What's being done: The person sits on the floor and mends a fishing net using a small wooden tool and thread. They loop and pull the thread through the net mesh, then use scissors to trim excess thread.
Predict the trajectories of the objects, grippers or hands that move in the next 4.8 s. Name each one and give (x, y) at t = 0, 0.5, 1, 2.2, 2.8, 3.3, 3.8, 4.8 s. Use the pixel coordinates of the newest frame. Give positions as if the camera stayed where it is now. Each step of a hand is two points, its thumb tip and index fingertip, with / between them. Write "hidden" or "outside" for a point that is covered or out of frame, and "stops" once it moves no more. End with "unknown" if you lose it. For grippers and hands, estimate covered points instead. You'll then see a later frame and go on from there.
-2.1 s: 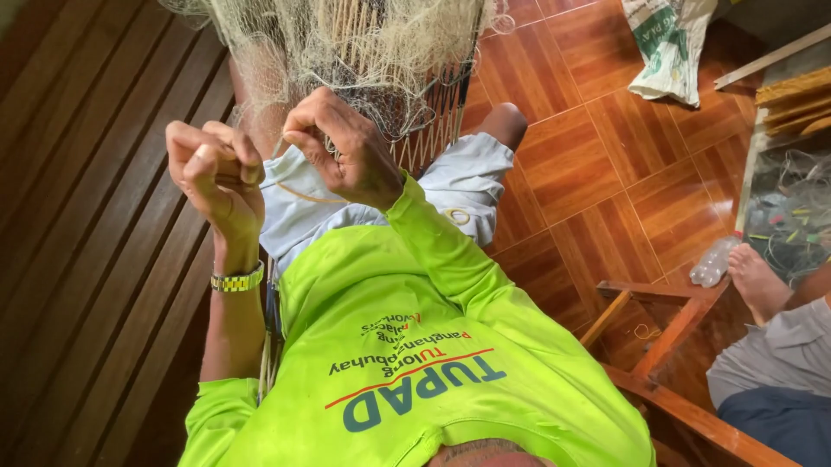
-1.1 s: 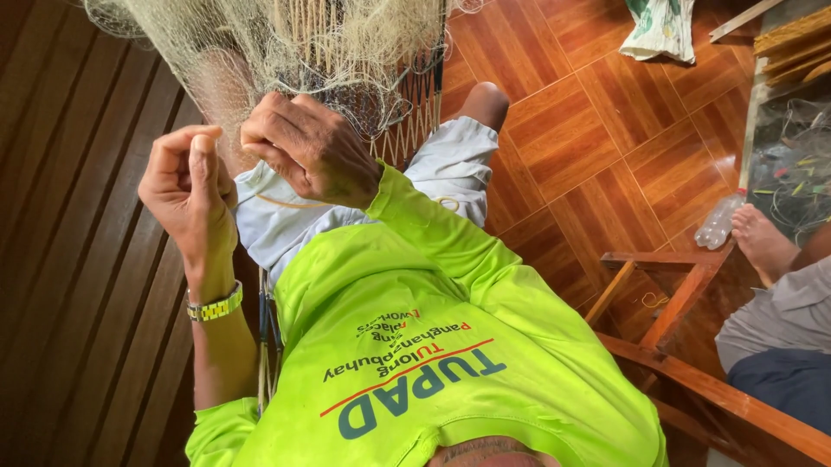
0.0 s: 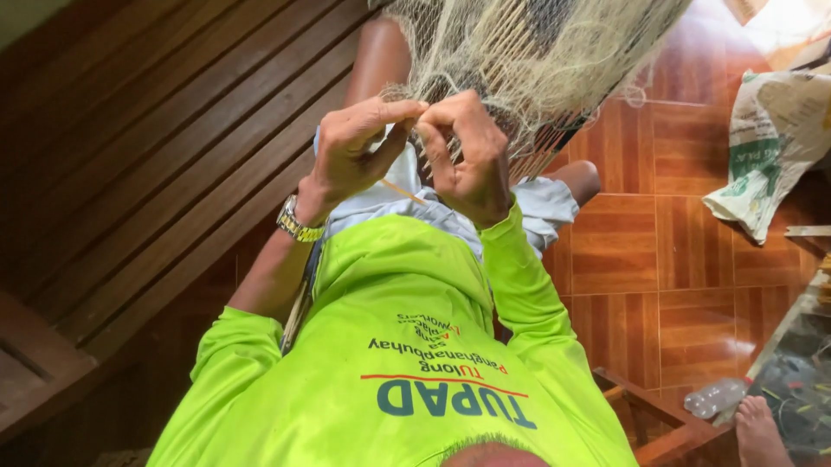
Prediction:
pale fishing net: (526, 62) (523, 95) (512, 85) (514, 61) (523, 63) (532, 75) (521, 64) (529, 85)
left hand: (412, 117)/(424, 108) (377, 110)/(384, 114) (356, 109)/(366, 110) (358, 111)/(368, 115) (381, 114)/(383, 109) (376, 97)/(378, 106) (384, 113)/(387, 108) (402, 110)/(400, 110)
right hand: (424, 120)/(417, 126) (397, 98)/(402, 104) (394, 97)/(382, 100) (394, 109)/(383, 99) (402, 108)/(400, 104) (427, 81)/(420, 76) (392, 93)/(389, 99) (415, 101)/(417, 110)

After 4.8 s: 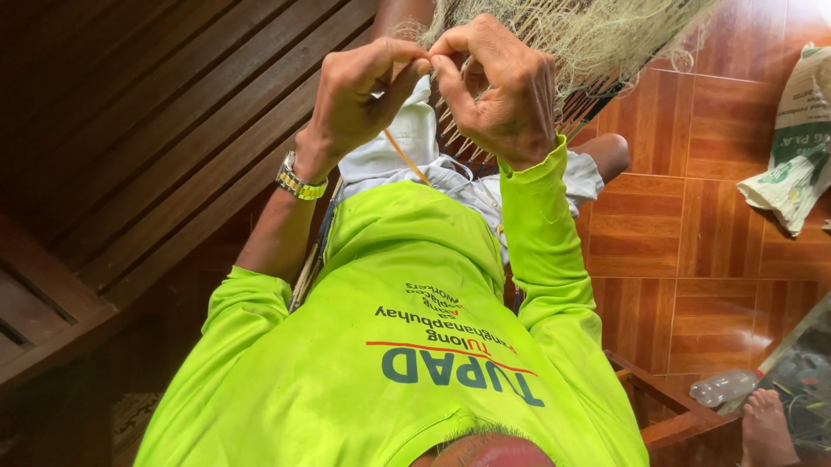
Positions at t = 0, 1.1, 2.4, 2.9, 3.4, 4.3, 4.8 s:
pale fishing net: (571, 39) (579, 48) (579, 54) (581, 47) (587, 50) (569, 45) (569, 45)
left hand: (424, 64)/(422, 65) (409, 50)/(419, 60) (422, 61)/(427, 48) (401, 74)/(416, 55) (381, 100)/(402, 100) (404, 100)/(416, 100) (395, 130)/(413, 124)
right hand: (439, 53)/(441, 64) (438, 52)/(425, 43) (436, 47)/(441, 47) (443, 23)/(441, 29) (456, 8)/(448, 18) (375, 163)/(377, 136) (411, 155)/(404, 146)

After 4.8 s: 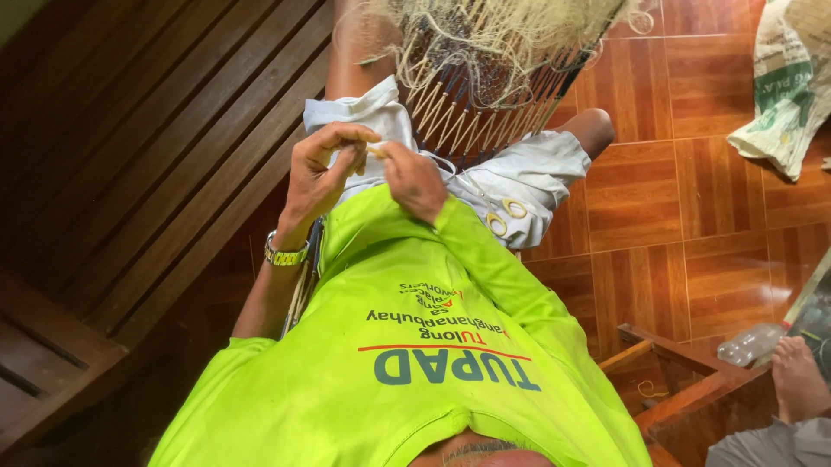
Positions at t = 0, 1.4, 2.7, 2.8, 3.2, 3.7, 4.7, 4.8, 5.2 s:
thin wooden netting needle: (379, 153) (426, 179) (479, 151) (480, 149) (499, 145) (513, 144) (481, 147) stops
pale fishing net: (493, 31) (520, 33) (493, 38) (492, 35) (511, 15) (515, 13) outside outside outside
left hand: (361, 143)/(377, 135) (383, 53)/(404, 66) (311, 62)/(409, 67) (333, 77)/(367, 53) (322, 46)/(323, 40) (351, 69)/(339, 75) (336, 54)/(342, 65) (325, 57)/(336, 71) (309, 50)/(325, 71)
right hand: (388, 165)/(379, 158) (401, 170)/(388, 160) (447, 147)/(443, 155) (448, 146)/(442, 153) (463, 140)/(453, 148) (470, 139)/(463, 149) (458, 136)/(455, 146) stops

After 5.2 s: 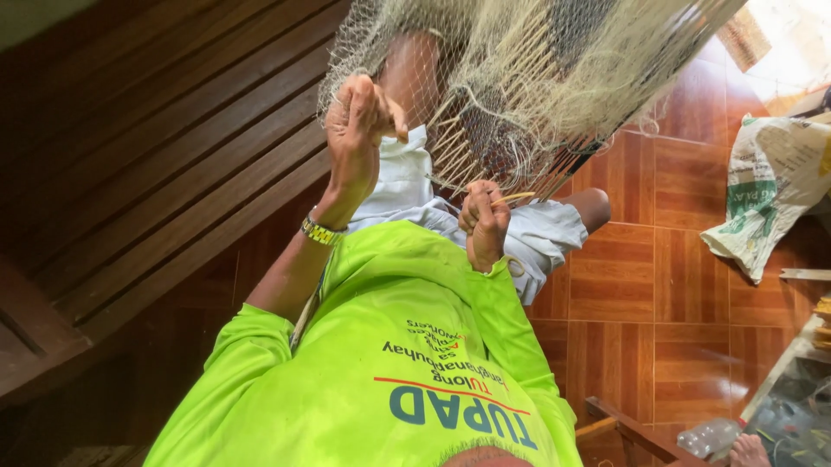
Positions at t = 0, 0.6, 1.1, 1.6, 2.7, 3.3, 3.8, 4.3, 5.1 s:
thin wooden netting needle: (499, 200) (504, 196) (502, 193) (507, 208) (427, 242) (587, 160) (631, 165) (636, 167) (742, 184)
pale fishing net: (526, 67) (549, 54) (526, 77) (531, 57) (531, 72) (519, 92) (513, 102) (525, 96) (530, 90)
left hand: (370, 91)/(378, 111) (394, 95)/(400, 108) (402, 102)/(400, 114) (396, 93)/(396, 100) (417, 108)/(397, 100) (417, 94)/(400, 94) (409, 97)/(389, 99) (412, 98)/(386, 102) (418, 94)/(405, 94)
right hand: (478, 186)/(470, 192) (479, 182)/(473, 182) (478, 181)/(473, 184) (484, 198)/(476, 192) (427, 237)/(412, 210) (579, 170)/(565, 154) (620, 170)/(631, 147) (614, 184)/(615, 181) (741, 199)/(705, 178)

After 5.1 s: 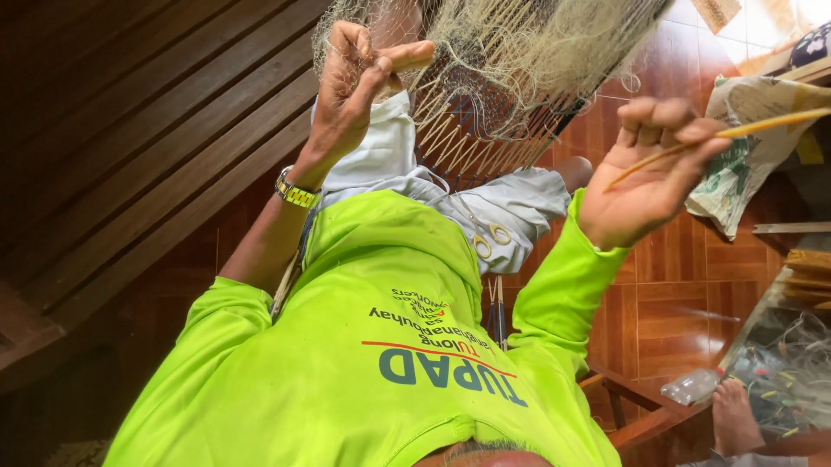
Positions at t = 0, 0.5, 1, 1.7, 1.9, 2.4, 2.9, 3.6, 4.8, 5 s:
thin wooden netting needle: (721, 135) (436, 252) (332, 247) (474, 91) (476, 34) (452, 4) (435, 16) (428, 50) (438, 67) (431, 73)
pale fishing net: (506, 49) (507, 44) (507, 50) (508, 7) (498, 6) (482, 8) outside outside (505, 7) (511, 1)
left hand: (390, 59)/(376, 59) (379, 73)/(369, 46) (372, 42)/(367, 39) (362, 29)/(360, 34) (366, 33)/(360, 40) (363, 29)/(368, 45) (361, 26)/(373, 44) (374, 48)/(382, 62) (388, 77)/(392, 71) (394, 88)/(396, 73)
right hand: (720, 151)/(685, 131) (443, 256)/(435, 288) (352, 254)/(345, 289) (477, 97)/(493, 102) (494, 23)/(496, 32) outside (446, 1)/(447, 2) (429, 54)/(422, 14) (436, 75)/(446, 41) (421, 91)/(432, 40)

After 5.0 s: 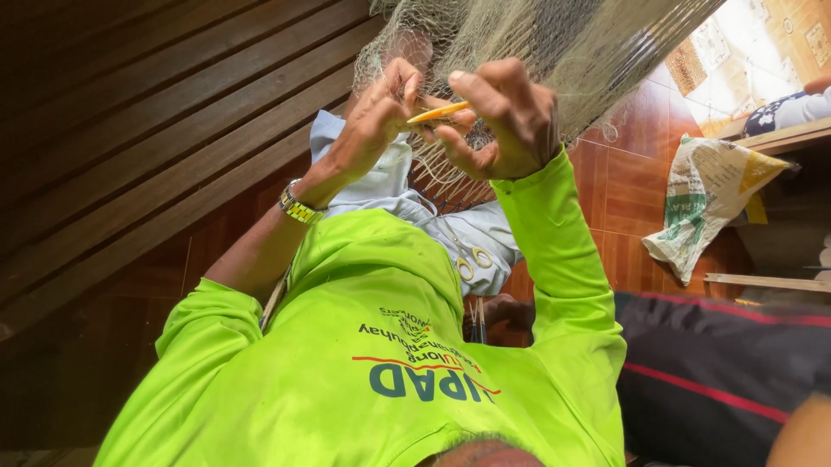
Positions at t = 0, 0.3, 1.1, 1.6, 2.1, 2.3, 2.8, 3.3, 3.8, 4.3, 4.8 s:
thin wooden netting needle: (452, 109) (449, 109) (440, 144) (494, 193) (478, 114) (491, 124) (505, 128) (504, 128) (498, 128) (469, 213) (453, 284)
pale fishing net: (532, 54) (534, 57) (528, 74) (535, 63) (525, 77) (521, 75) (522, 81) (529, 89) (524, 95) (513, 94) (517, 93)
left hand: (412, 116)/(416, 103) (427, 119)/(420, 109) (420, 103)/(418, 112) (416, 90)/(396, 112) (392, 86)/(446, 93) (388, 86)/(434, 89) (399, 75)/(398, 66) (415, 63)/(411, 85) (405, 65)/(403, 86) (381, 52)/(372, 82) (391, 62)/(371, 82)
right hand: (439, 124)/(458, 79) (415, 115)/(434, 88) (408, 149)/(425, 155) (506, 192)/(494, 183) (462, 111)/(442, 100) (466, 118)/(464, 123) (484, 110)/(481, 116) (485, 106)/(481, 112) (477, 107)/(472, 108) (437, 194)/(422, 193) (424, 251)/(416, 236)

